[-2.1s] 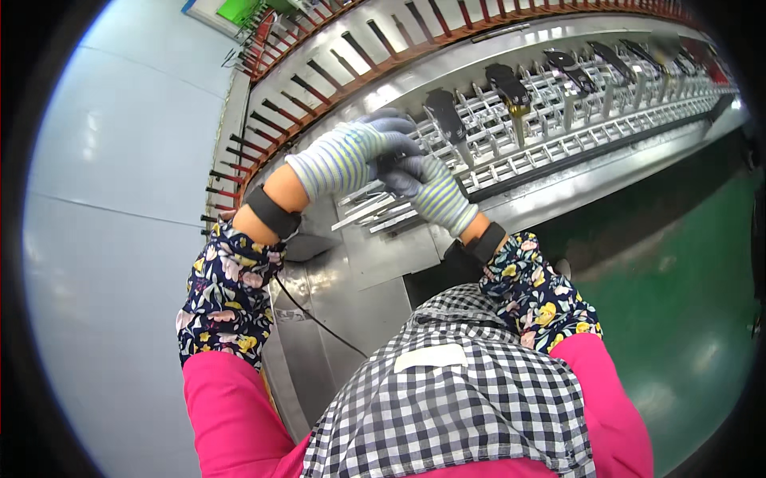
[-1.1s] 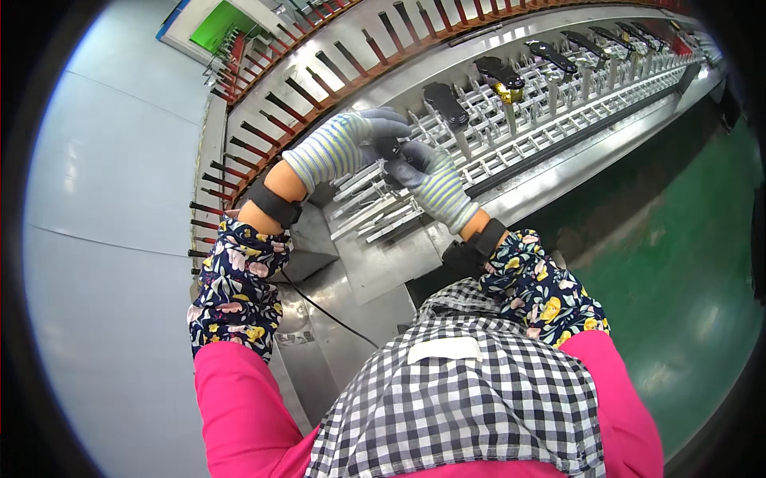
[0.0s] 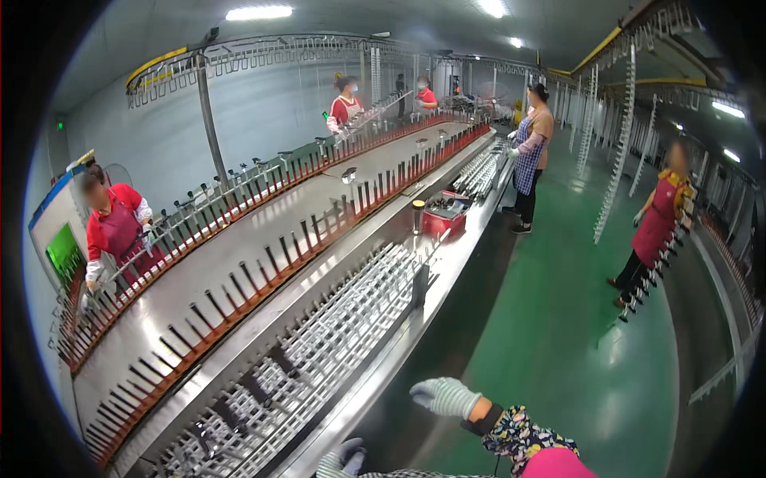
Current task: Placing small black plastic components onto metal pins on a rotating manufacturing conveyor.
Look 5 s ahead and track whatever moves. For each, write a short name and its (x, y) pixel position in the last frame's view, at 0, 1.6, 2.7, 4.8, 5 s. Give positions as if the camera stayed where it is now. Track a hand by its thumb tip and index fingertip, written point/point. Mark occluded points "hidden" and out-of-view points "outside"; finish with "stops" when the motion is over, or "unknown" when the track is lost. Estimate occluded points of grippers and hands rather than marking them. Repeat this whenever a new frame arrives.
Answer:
black plastic part on holder 6: (349, 173) (292, 200) (317, 283) (326, 321) (339, 320)
black plastic part on holder 7: hidden (399, 150) (466, 181) (361, 289) (361, 289)
black plastic part on holder 8: hidden hidden hidden (373, 157) (404, 145)
left hand: (362, 455)/(360, 443) (292, 230)/(288, 231) (321, 333)/(314, 334) (320, 369)/(320, 367) (326, 373)/(324, 368)
right hand: (418, 399)/(416, 392) (405, 173)/(403, 167) (460, 208)/(455, 206) (371, 183)/(367, 181) (401, 167)/(397, 168)

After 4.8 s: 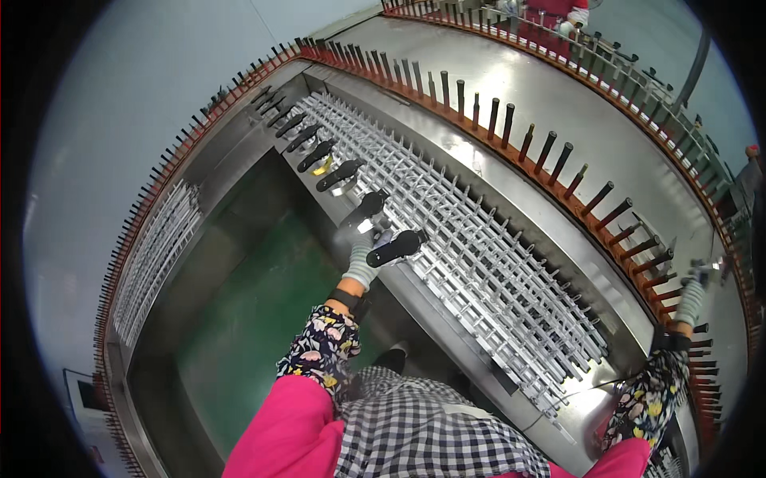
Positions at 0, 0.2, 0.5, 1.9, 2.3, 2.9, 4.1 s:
black plastic part on holder 6: (365, 210) (358, 222) (382, 210) (396, 244) stops
black plastic part on holder 7: (397, 247) (397, 247) (397, 247) (439, 261) (437, 283) stops
black plastic part on holder 8: (725, 269) (741, 327) (586, 410) (477, 322) (448, 318) hidden (495, 310)
black plastic part on gold holder: hidden hidden hidden hidden (736, 360) hidden (524, 361)
left hand: (374, 222)/(382, 223) (365, 228)/(374, 226) (395, 236)/(396, 231) (436, 271)/(422, 271) (418, 285)/(414, 267) (447, 311)/(443, 291) (485, 316)/(488, 307)
right hand: (691, 275)/(694, 267) (713, 328)/(712, 320) (576, 382)/(585, 373) (462, 317)/(483, 300) (610, 428)/(611, 423) (716, 310)/(721, 306) (506, 349)/(519, 338)

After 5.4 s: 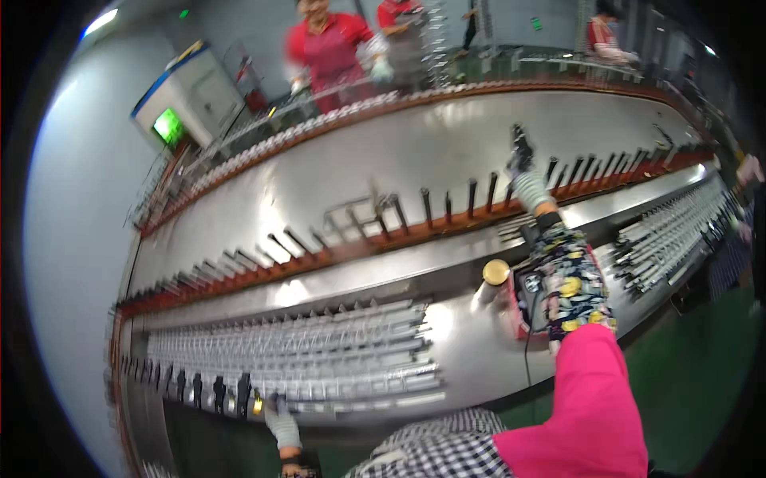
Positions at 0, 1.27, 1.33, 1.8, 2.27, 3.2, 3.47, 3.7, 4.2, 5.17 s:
metal rack bar with pins: (233, 409) (233, 409) (233, 409) (233, 409) (233, 409) (233, 409) (233, 409) (233, 409) (256, 392) (264, 398)
black plastic part on holder 4: (129, 392) (129, 392) (129, 392) (129, 392) (129, 392) (129, 392) (129, 392) (129, 392) (160, 369) hidden
black plastic part on gold holder: (170, 361) (170, 361) (170, 361) (170, 361) (170, 361) (170, 361) (170, 361) (170, 361) (178, 365) (189, 340)
black plastic part on holder 5: (168, 379) (168, 379) (168, 379) (168, 379) (168, 379) (168, 379) (168, 379) (168, 379) (194, 364) (207, 342)
black plastic part on holder 6: (181, 385) (181, 385) (181, 385) (181, 385) (181, 385) (181, 385) (181, 385) (181, 385) (213, 371) (225, 349)
black plastic part on holder 7: (197, 390) (197, 390) (197, 390) (197, 390) (197, 390) (197, 390) (197, 390) (197, 390) (233, 378) (246, 364)
black plastic part on holder 8: (219, 394) (219, 394) (219, 394) (219, 394) (219, 394) (219, 394) (219, 394) (219, 394) (252, 389) (256, 390)
black plastic part on gold holder: (244, 394) (251, 390) (266, 385) (272, 386) (272, 386) (272, 386) (272, 386) (272, 386) (274, 394) (251, 423)
black plastic part on holder 9: (521, 147) (335, 364) (345, 361) (295, 377) (288, 376) (321, 387) (353, 365) (368, 356) (368, 358) (398, 404)
black plastic part on gold holder: hidden hidden hidden (633, 140) (633, 140) (566, 134) (551, 316) (429, 374) (394, 382) outside
left hand: (280, 399)/(275, 393) (306, 386)/(303, 376) (309, 396)/(304, 387) (327, 386)/(315, 373) (327, 389)/(322, 385) (354, 394)/(349, 391) (371, 388)/(369, 386) (374, 384)/(374, 379) (379, 384)/(376, 373) (226, 357)/(215, 346)
right hand: (518, 181)/(516, 169) (337, 390)/(336, 367) (347, 391)/(346, 373) (522, 326)/(521, 318) (576, 187)/(578, 186) (544, 164)/(542, 155) (510, 309)/(508, 299) (405, 374)/(406, 372) (401, 378)/(401, 372) (415, 447)/(433, 440)

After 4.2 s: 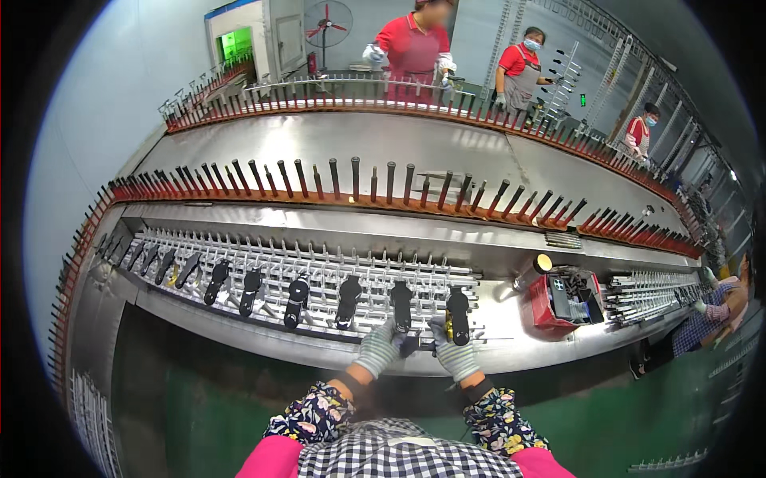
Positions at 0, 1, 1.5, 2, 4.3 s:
metal rack bar with pins: (275, 314) (295, 323) (320, 367) outside hidden
black plastic part on gold holder: (165, 266) (179, 247) hidden hidden hidden
black plastic part on holder 5: (188, 270) (203, 255) hidden hidden hidden
black plastic part on holder 6: (217, 282) (231, 265) (279, 304) hidden hidden
black plastic part on holder 7: (250, 292) (264, 283) (332, 372) outside hidden
black plastic part on holder 8: (296, 301) (314, 302) (402, 420) hidden hidden
black plastic part on gold holder: (348, 301) (333, 324) (459, 473) hidden hidden
black plastic part on holder 9: (402, 306) (466, 333) (492, 450) outside hidden
black plastic part on gold holder: (458, 315) (495, 371) outside hidden hidden
left hand: (405, 335)/(401, 325) (214, 281)/(206, 265) (363, 200)/(368, 175) (614, 451)/(622, 441) (211, 327)/(217, 326)
right hand: (435, 329)/(434, 324) (476, 379)/(491, 372) (484, 439)/(484, 431) outside (305, 341)/(311, 334)

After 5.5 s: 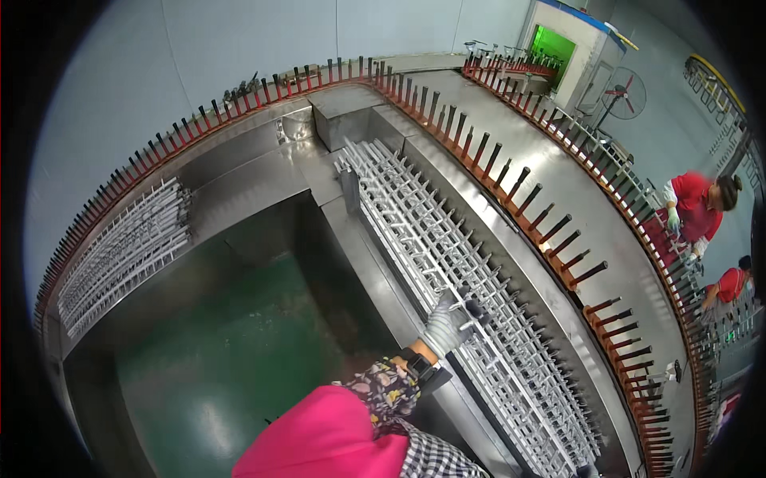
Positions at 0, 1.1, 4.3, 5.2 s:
metal rack bar with pins: (469, 329) (509, 398) hidden (457, 390)
black plastic part on holder 10: hidden hidden (645, 299) (340, 254)
black plastic part on holder 11: hidden hidden outside (483, 417)
left hand: (452, 292)/(472, 295) (468, 361)/(467, 352) (654, 375)/(661, 364) (364, 283)/(367, 287)
right hand: outside/(579, 472) outside outside/(620, 477) (446, 411)/(457, 404)

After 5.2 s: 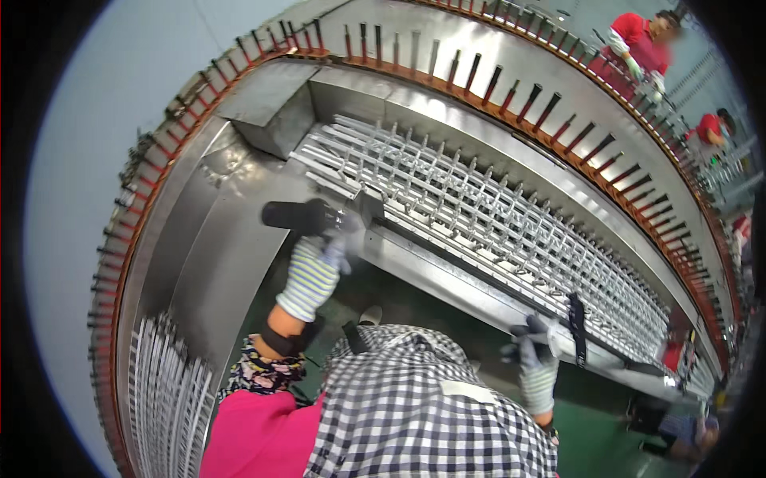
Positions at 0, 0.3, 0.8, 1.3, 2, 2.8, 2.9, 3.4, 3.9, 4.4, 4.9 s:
black plastic part on holder 10: (299, 216) (347, 161) (395, 187) (359, 191) (425, 167) stops
black plastic part on holder 11: (577, 329) (509, 252) (439, 192) (429, 196) (430, 187) (418, 178) (420, 174) (496, 176) (503, 193) (503, 193) hidden
black plastic part on holder 12: hidden hidden hidden (718, 232) (718, 232) (729, 255) (726, 246) (599, 219) (530, 220) (517, 218) (495, 217)
left hand: (351, 236)/(356, 238) (380, 186)/(376, 183) (395, 204)/(392, 197) (385, 203)/(381, 200) (406, 222)/(400, 204) (419, 208)/(413, 199) (418, 213)/(416, 203) (471, 214)/(465, 211) (486, 219)/(480, 215) (496, 233)/(485, 213) (501, 232)/(494, 221)
right hand: (528, 339)/(532, 322) (468, 272)/(469, 275) (429, 221)/(423, 218) (415, 249)/(430, 228) (670, 251)/(668, 249) (705, 249)/(703, 246) (698, 252)/(695, 248) (551, 227)/(547, 224) (514, 236)/(516, 226) (509, 239)/(511, 230) (672, 272)/(669, 269)

